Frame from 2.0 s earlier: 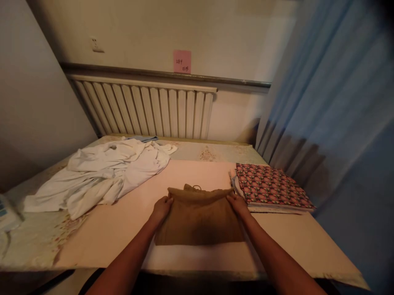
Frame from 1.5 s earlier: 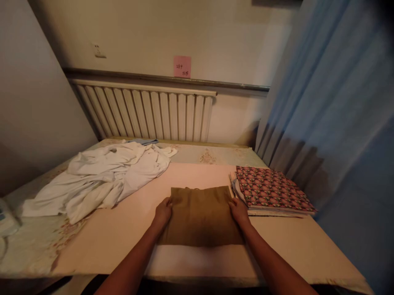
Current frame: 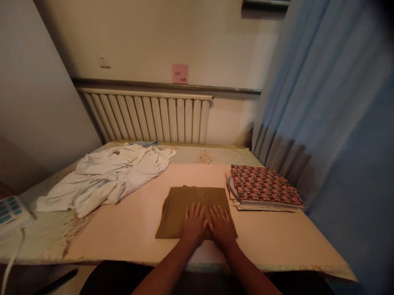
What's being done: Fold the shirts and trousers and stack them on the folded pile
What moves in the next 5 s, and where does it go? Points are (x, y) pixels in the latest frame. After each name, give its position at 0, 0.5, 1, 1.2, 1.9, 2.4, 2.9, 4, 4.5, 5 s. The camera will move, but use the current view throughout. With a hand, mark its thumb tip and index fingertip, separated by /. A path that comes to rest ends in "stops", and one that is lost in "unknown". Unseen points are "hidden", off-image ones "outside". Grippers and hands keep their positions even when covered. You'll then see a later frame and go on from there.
left hand: (205, 220)/(203, 207) (201, 221)/(197, 206) (185, 219)/(181, 207) (179, 219)/(177, 207) stops
right hand: (210, 221)/(209, 210) (210, 221)/(210, 210) (210, 221)/(209, 210) (210, 221)/(210, 210) (198, 222)/(199, 210) (192, 230)/(191, 216) (207, 229)/(207, 213) stops

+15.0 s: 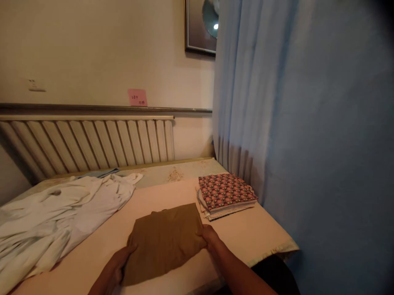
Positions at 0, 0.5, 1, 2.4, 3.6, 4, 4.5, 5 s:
brown drawstring shorts: (165, 241) (166, 234) (216, 184) (226, 190) stops
left hand: (142, 241)/(139, 249) (135, 222)/(138, 221) (197, 179)/(197, 174) (210, 191)/(209, 190) (167, 234)/(165, 224) stops

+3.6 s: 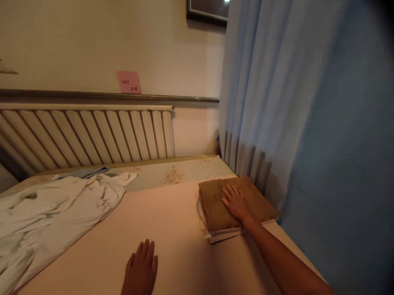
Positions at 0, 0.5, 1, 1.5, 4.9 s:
left hand: (154, 260)/(154, 244) (153, 260)/(154, 244) (152, 260)/(153, 245) (152, 264)/(153, 246) outside
right hand: (223, 198)/(223, 189) (204, 199)/(206, 189) (206, 200)/(207, 191) unknown

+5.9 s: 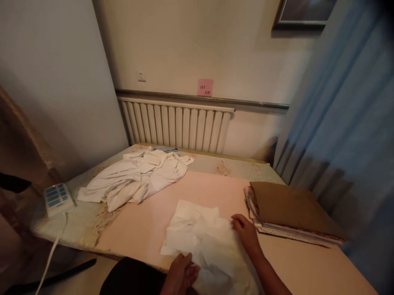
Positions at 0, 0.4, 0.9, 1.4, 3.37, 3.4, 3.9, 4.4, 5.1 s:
white short-sleeved collared shirt: (208, 246) (206, 246) (203, 249) (203, 252) (213, 209) (210, 208) (204, 214) (210, 218) (212, 219)
left hand: (194, 250)/(189, 257) (182, 245)/(178, 252) (175, 238)/(171, 235) (176, 261)/(183, 253) (156, 130)/(159, 131) (160, 133)/(163, 134) (172, 191)/(172, 187) (170, 235)/(169, 238) (163, 241)/(165, 246)
right hand: (236, 221)/(231, 220) (206, 223)/(198, 217) (210, 228)/(206, 223) (232, 253)/(227, 260) (269, 127)/(274, 123) (269, 127)/(274, 123) (231, 190)/(228, 184) (263, 242)/(260, 243) (266, 244)/(264, 241)

